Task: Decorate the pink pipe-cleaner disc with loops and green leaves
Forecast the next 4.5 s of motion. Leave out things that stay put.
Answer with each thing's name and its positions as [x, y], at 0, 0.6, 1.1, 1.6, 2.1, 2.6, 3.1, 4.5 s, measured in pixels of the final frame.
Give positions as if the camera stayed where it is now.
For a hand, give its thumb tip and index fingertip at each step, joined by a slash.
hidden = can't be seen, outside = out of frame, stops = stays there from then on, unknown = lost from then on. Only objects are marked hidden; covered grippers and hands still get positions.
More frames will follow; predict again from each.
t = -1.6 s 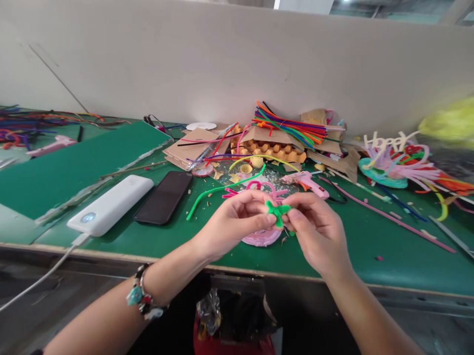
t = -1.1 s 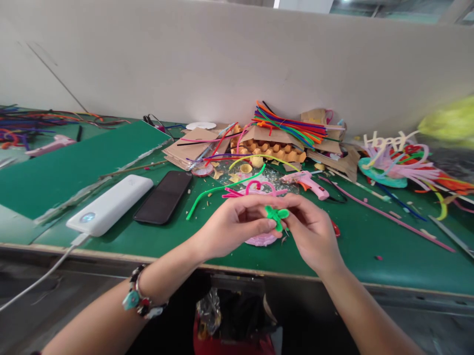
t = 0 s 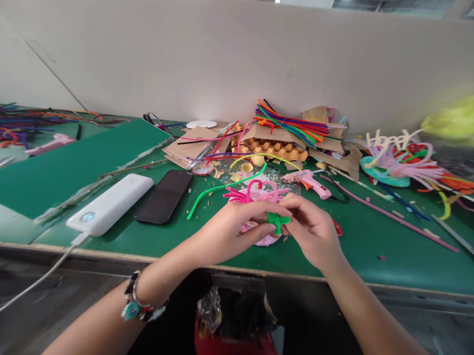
green pipe-cleaner leaf cluster: [278, 221] [265, 212] [269, 209] [272, 215] [266, 204] [275, 210] [275, 205] [278, 220]
left hand: [273, 228]/[292, 219] [272, 221]/[275, 213] [271, 212]/[274, 212] [280, 215]/[272, 210] [273, 204]/[260, 205] [282, 223]/[271, 214] [283, 213]/[266, 206] [281, 211]/[269, 217]
right hand: [280, 214]/[276, 217] [277, 216]/[277, 220] [277, 213]/[277, 215] [283, 213]/[281, 215] [274, 211]/[269, 210] [280, 208]/[274, 213] [278, 206]/[273, 205] [278, 219]/[273, 217]

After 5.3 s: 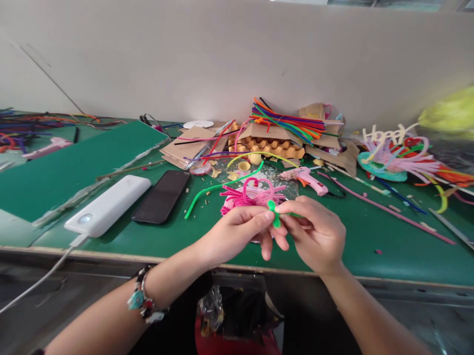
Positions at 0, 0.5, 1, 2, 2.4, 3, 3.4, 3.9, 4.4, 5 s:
green pipe-cleaner leaf cluster: [274, 213] [267, 205] [268, 208] [259, 192] [255, 192] [256, 208] [259, 212] [262, 213] stops
left hand: [281, 212]/[286, 242] [270, 209]/[256, 234] [276, 210]/[268, 231] [257, 196]/[256, 223] [250, 196]/[245, 220] [256, 210]/[240, 231] [258, 215]/[243, 238] [263, 219]/[248, 242] [268, 225]/[253, 229] [267, 216]/[256, 230]
right hand: [279, 212]/[271, 214] [273, 208]/[266, 203] [276, 207]/[270, 208] [275, 207]/[260, 202] [266, 214]/[256, 218] [279, 226]/[261, 230] [265, 220]/[260, 218] [266, 222]/[261, 222] [269, 216]/[267, 216] [266, 216]/[260, 213]

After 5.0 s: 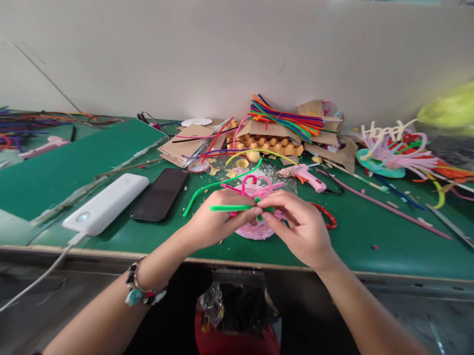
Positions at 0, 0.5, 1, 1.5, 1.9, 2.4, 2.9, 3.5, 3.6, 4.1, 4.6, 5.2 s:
green pipe-cleaner leaf cluster: [260, 207] [265, 201] [267, 200] [263, 201] [266, 201] [267, 202] [266, 207] [260, 193] [263, 194] [266, 198] [257, 205] [255, 205]
left hand: [264, 212]/[253, 226] [264, 204]/[260, 221] [265, 205]/[263, 218] [267, 203]/[261, 201] [272, 202]/[260, 202] [271, 201]/[261, 207] [261, 211]/[259, 213] [260, 198]/[254, 209] [259, 199]/[254, 210] [261, 203]/[264, 218] [258, 204]/[255, 209] [256, 206]/[255, 209]
right hand: [264, 212]/[258, 209] [265, 209]/[262, 197] [266, 204]/[260, 200] [265, 203]/[258, 204] [266, 203]/[261, 205] [265, 206]/[262, 206] [264, 216]/[264, 214] [266, 206]/[261, 196] [263, 206]/[262, 197] [265, 205]/[264, 203] [259, 210]/[258, 211] [264, 207]/[258, 209]

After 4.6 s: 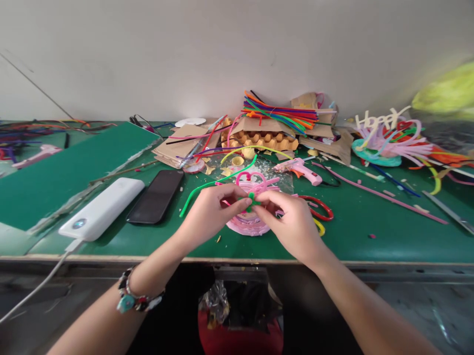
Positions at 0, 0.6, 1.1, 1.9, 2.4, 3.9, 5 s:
green pipe-cleaner leaf cluster: [251, 201] [249, 202] [254, 202] [251, 202] [258, 211] [266, 217] [273, 229]
left hand: [252, 201]/[249, 206] [250, 203]/[249, 206] [261, 208]/[260, 201] [259, 203]/[252, 199] [267, 211]/[255, 207] [272, 231]/[256, 222] [277, 241]/[262, 232]
right hand: [254, 206]/[252, 207] [257, 203]/[252, 205] [261, 203]/[259, 207] [263, 205]/[259, 206] [267, 198]/[268, 202] [283, 192]/[277, 185] unknown

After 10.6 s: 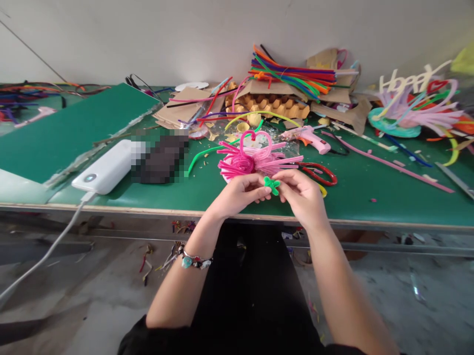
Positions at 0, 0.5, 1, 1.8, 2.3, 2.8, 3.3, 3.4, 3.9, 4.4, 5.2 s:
green pipe-cleaner leaf cluster: [272, 185] [266, 178] [266, 180] [271, 181] [274, 176] [274, 179] [270, 187] [269, 186] [274, 187] [273, 185] outside
left hand: [278, 191]/[267, 196] [273, 181]/[262, 187] [272, 186]/[266, 179] [268, 186]/[265, 187] [269, 185]/[265, 189] [273, 186]/[267, 187] [271, 187]/[269, 183] [271, 186]/[269, 182] [271, 187]/[275, 184] [272, 180]/[276, 181] outside
right hand: [274, 181]/[272, 182] [272, 181]/[269, 182] [271, 184]/[265, 180] [278, 178]/[273, 173] [272, 183]/[268, 178] [272, 182]/[273, 183] [274, 187]/[267, 189] [274, 187]/[265, 189] [272, 189]/[267, 181] [276, 186]/[266, 177] outside

